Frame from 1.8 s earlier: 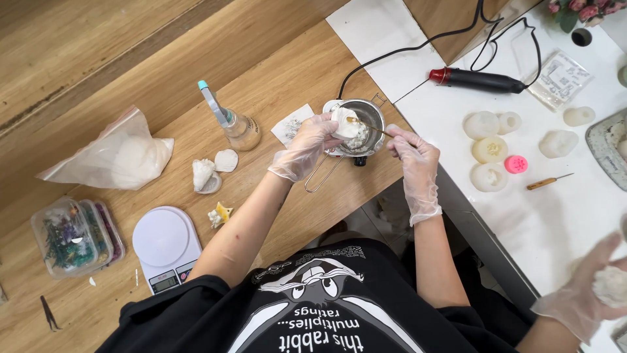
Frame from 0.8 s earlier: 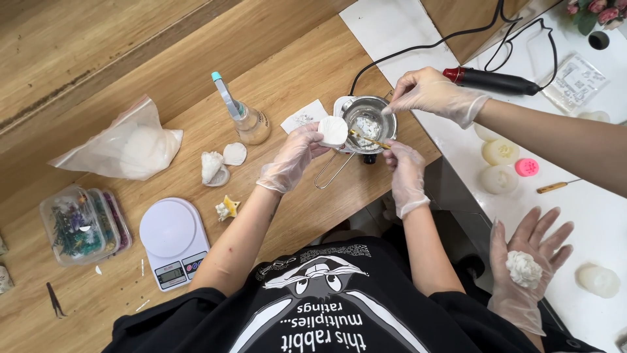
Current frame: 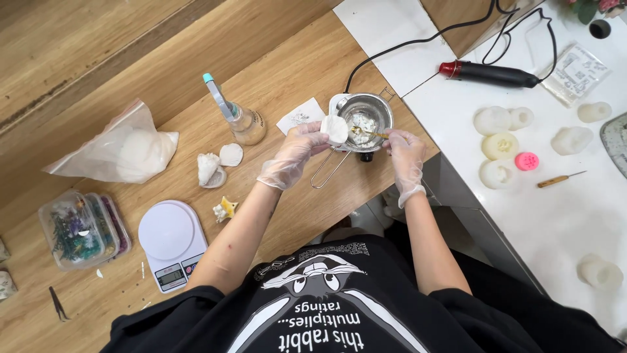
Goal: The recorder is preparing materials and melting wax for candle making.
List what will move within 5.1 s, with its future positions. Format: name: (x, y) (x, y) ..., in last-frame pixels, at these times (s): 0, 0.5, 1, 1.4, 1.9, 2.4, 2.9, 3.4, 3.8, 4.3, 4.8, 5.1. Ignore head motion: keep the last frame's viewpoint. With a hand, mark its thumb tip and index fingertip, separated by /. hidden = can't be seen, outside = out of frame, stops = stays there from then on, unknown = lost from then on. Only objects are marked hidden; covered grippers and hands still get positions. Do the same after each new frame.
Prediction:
round white wax piece: (334, 129) (340, 128) (336, 130) (339, 130) (330, 126) (340, 124) (338, 122) (338, 120) (337, 121) (351, 123) (340, 125) (339, 127)
small gold spoon: (373, 133) (366, 131) (368, 131) (366, 132) (368, 130) (372, 126) (371, 128) (375, 124) (369, 130) (367, 116) (373, 125) (376, 122)
left hand: (327, 134)/(333, 127) (331, 133)/(337, 127) (331, 133)/(327, 117) (330, 128)/(333, 123) (321, 127)/(323, 117) (330, 124)/(334, 118) (332, 127)/(327, 111) (334, 125)/(329, 110) (331, 125)/(325, 112) (334, 120)/(338, 117) (331, 120)/(330, 115) (328, 121)/(328, 118)

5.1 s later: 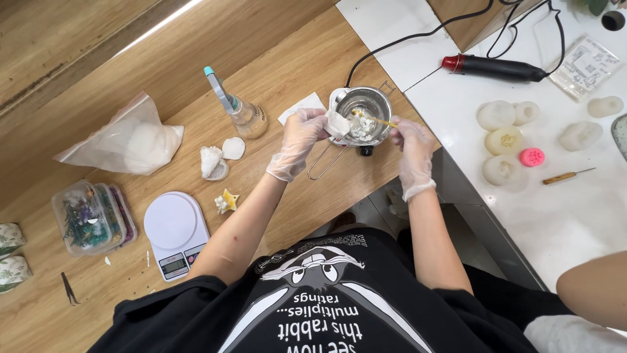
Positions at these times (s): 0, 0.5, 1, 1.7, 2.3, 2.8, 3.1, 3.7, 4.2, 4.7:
round white wax piece: (337, 124) (341, 124) (334, 122) (321, 127) (294, 151) (292, 149) (301, 163) (312, 133) (299, 128) (301, 132)
small gold spoon: (375, 119) (373, 116) (367, 126) (364, 135) stops
left hand: (326, 117)/(327, 115) (327, 119)/(332, 117) (327, 117)/(327, 115) (304, 132)/(305, 121) (274, 155)/(278, 146) (274, 156)/(276, 147) (284, 170)/(285, 160) (293, 140)/(294, 131) (283, 134)/(284, 126) (283, 137)/(285, 129)
right hand: (397, 124)/(391, 121) (396, 121)/(389, 117) (391, 127)/(385, 125) (366, 156)/(368, 153) (371, 156)/(361, 155) (365, 156)/(356, 158) (368, 161)/(354, 166) (368, 156)/(353, 160) (365, 159)/(359, 158) (366, 153)/(382, 144)

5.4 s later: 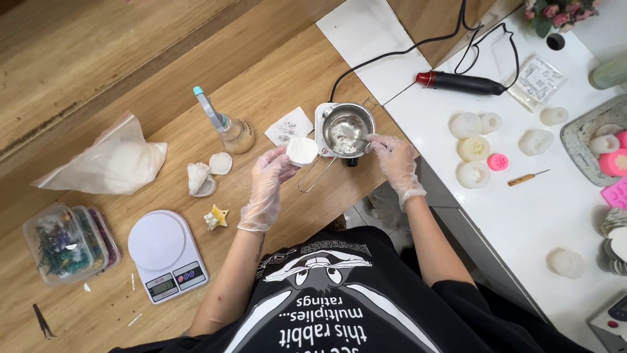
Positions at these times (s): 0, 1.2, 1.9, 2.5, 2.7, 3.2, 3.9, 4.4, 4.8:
round white wax piece: (302, 151) (320, 144) (318, 147) stops
small gold spoon: (360, 140) (369, 129) (363, 137) (355, 143) (361, 142) (362, 141) (355, 140) (361, 141) (367, 134)
left hand: (286, 155)/(286, 148) (302, 147)/(305, 141) (301, 149)/(305, 143) (300, 150)/(304, 144) stops
right hand: (375, 143)/(370, 138) (383, 134)/(379, 129) (380, 144)/(375, 141) (371, 145)/(366, 142) (376, 145)/(369, 141) (378, 146)/(372, 143) (373, 143)/(366, 139) (375, 142)/(369, 140) (379, 140)/(373, 137)

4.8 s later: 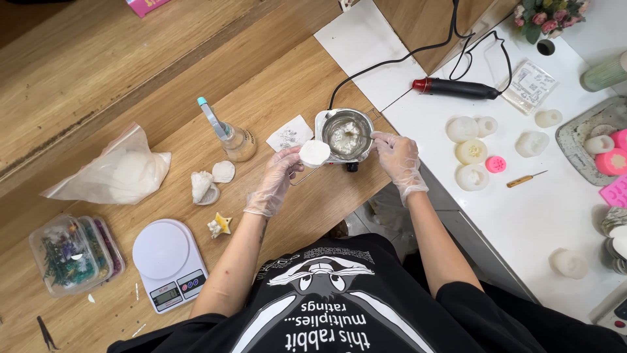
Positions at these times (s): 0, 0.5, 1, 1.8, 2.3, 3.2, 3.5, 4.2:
round white wax piece: (315, 153) (314, 153) (314, 152) (305, 144) (321, 136) (330, 139) (334, 138) (329, 135)
left hand: (296, 155)/(300, 149) (296, 154)/(300, 149) (296, 155)/(300, 148) (289, 149)/(292, 141) (312, 137)/(310, 130) (323, 133)/(320, 133) (326, 133)/(324, 134) (322, 132)/(319, 132)
right hand: (376, 141)/(370, 139) (374, 142)/(368, 142) (383, 141)/(376, 140) (384, 142)/(377, 140) (394, 143)/(386, 140) (386, 143)/(378, 142) stops

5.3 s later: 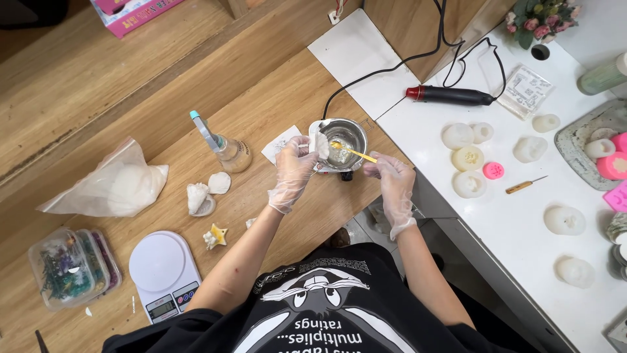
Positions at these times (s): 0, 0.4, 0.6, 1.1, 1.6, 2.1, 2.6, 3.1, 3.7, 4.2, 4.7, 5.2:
left hand: (316, 154)/(308, 140) (316, 152)/(309, 141) (315, 153)/(309, 142) (314, 153)/(309, 147) (311, 155)/(307, 148) (310, 154)/(307, 150) (310, 153)/(306, 150) (306, 151)/(304, 149) (310, 153)/(307, 147) (308, 143)/(311, 144) stops
right hand: (377, 161)/(371, 156) (372, 159)/(366, 154) (369, 160)/(362, 158) (373, 162)/(367, 157) (369, 157)/(363, 155) (373, 160)/(366, 156) (368, 156)/(362, 152) (369, 160)/(363, 155) (367, 154)/(361, 151) (372, 159)/(365, 153) (368, 150)/(363, 148) (377, 157)/(369, 152)

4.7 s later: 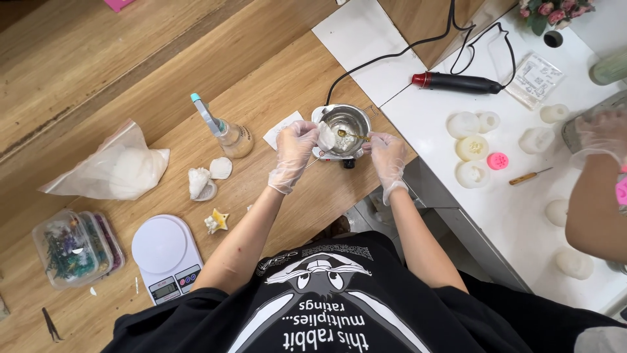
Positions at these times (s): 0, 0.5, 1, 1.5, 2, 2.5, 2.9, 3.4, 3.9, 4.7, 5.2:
round white wax piece: (325, 136) (330, 136) (325, 135) (327, 137) (334, 138) (331, 141) (338, 137) (328, 140) (336, 139) (327, 140) (342, 136)
right hand: (375, 137)/(369, 134) (384, 144)/(376, 139) (381, 135)/(375, 130) (387, 139)/(379, 135) (383, 140)/(378, 133) (384, 141)/(377, 137) (385, 144)/(377, 138) (377, 135)/(371, 132) (382, 142)/(375, 137) (379, 141)/(372, 137) (387, 146)/(380, 139)

